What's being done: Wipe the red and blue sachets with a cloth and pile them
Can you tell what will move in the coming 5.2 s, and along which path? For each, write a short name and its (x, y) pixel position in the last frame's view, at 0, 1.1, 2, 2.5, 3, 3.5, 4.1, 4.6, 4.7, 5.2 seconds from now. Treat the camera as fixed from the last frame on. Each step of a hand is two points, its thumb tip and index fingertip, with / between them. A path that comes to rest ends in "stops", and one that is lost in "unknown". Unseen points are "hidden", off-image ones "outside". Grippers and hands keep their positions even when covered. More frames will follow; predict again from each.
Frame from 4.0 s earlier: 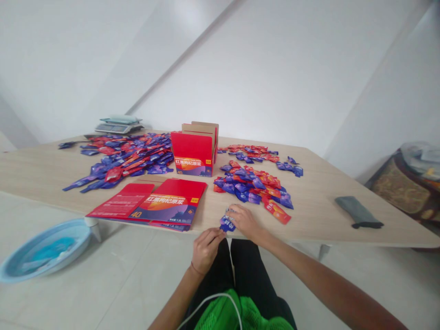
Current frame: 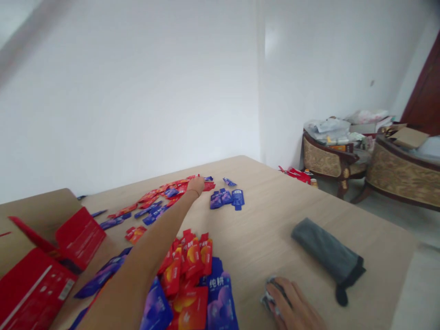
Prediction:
small gray cloth: (270, 295) (284, 302) outside hidden outside outside hidden hidden hidden outside
right hand: (275, 303)/(266, 289) (281, 308)/(275, 289) outside unknown

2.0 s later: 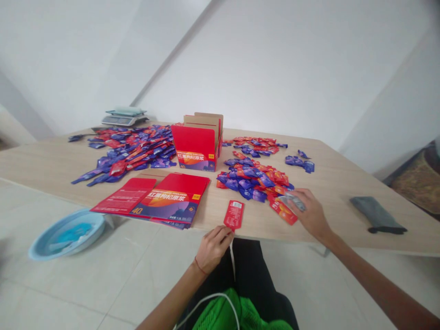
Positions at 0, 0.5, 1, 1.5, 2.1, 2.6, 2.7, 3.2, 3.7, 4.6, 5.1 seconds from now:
small gray cloth: (292, 203) (232, 223) (240, 202) (237, 205) (260, 194) (239, 207) (230, 214) (236, 200) (226, 225) (293, 196) (326, 207)
red sachet: (234, 214) (232, 214) (233, 216) (233, 217) (232, 216) (230, 216) (227, 220) (229, 216) (230, 214) (231, 216) (224, 216)
left hand: (231, 240)/(236, 236) (230, 238)/(236, 236) (230, 237)/(236, 236) (230, 236)/(235, 236) (223, 230)/(223, 225) (226, 239)/(230, 236) (225, 239)/(231, 237) (223, 238)/(230, 236) (223, 238)/(230, 237) (228, 239)/(232, 236) (244, 213)/(240, 204)
right hand: (291, 202)/(288, 196) (230, 223)/(223, 223) (236, 202)/(231, 200) (237, 206)/(230, 205) (255, 193)/(250, 187) (236, 207)/(230, 200) (230, 216)/(223, 209) (236, 200)/(232, 201) (224, 226)/(218, 228) (290, 194)/(287, 189) (326, 207)/(323, 203)

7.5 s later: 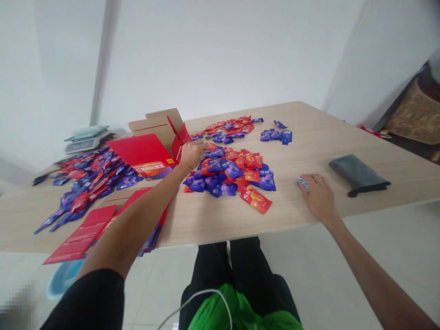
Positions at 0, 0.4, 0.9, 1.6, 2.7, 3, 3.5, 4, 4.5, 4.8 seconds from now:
red sachet: (205, 151) (210, 160) stops

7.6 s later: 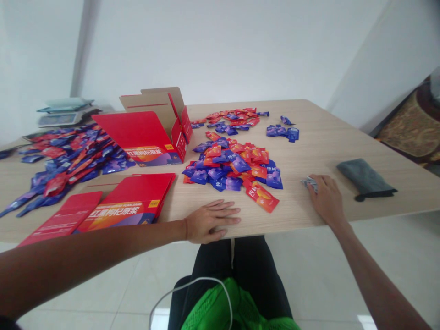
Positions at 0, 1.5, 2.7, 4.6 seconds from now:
small gray cloth: (311, 184) (312, 184) (310, 184) (303, 181)
left hand: (225, 234)/(242, 222) (225, 235)/(242, 222) (224, 234)/(241, 222) (259, 125)/(257, 124)

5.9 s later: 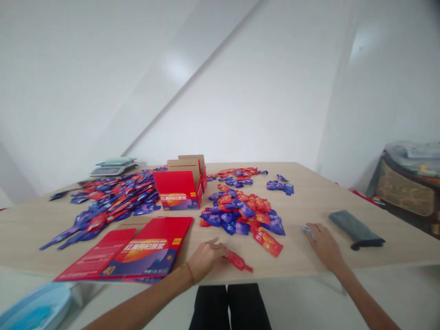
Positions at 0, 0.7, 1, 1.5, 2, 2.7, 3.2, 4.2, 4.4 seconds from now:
small gray cloth: (308, 231) (310, 232) (310, 231) (317, 234) (317, 234) (311, 235) (237, 250) (226, 265) (232, 244)
red sachet: (245, 229) (228, 255) (228, 252) (228, 253) (228, 253) (228, 253) (228, 256) (229, 256) (229, 260)
right hand: (308, 232)/(306, 227) (309, 233)/(308, 226) (309, 232)/(308, 227) (303, 248)/(294, 245) (308, 250)/(297, 243) (308, 236)/(303, 227) (238, 252)/(229, 242) (228, 265)/(217, 261) (233, 247)/(225, 245)

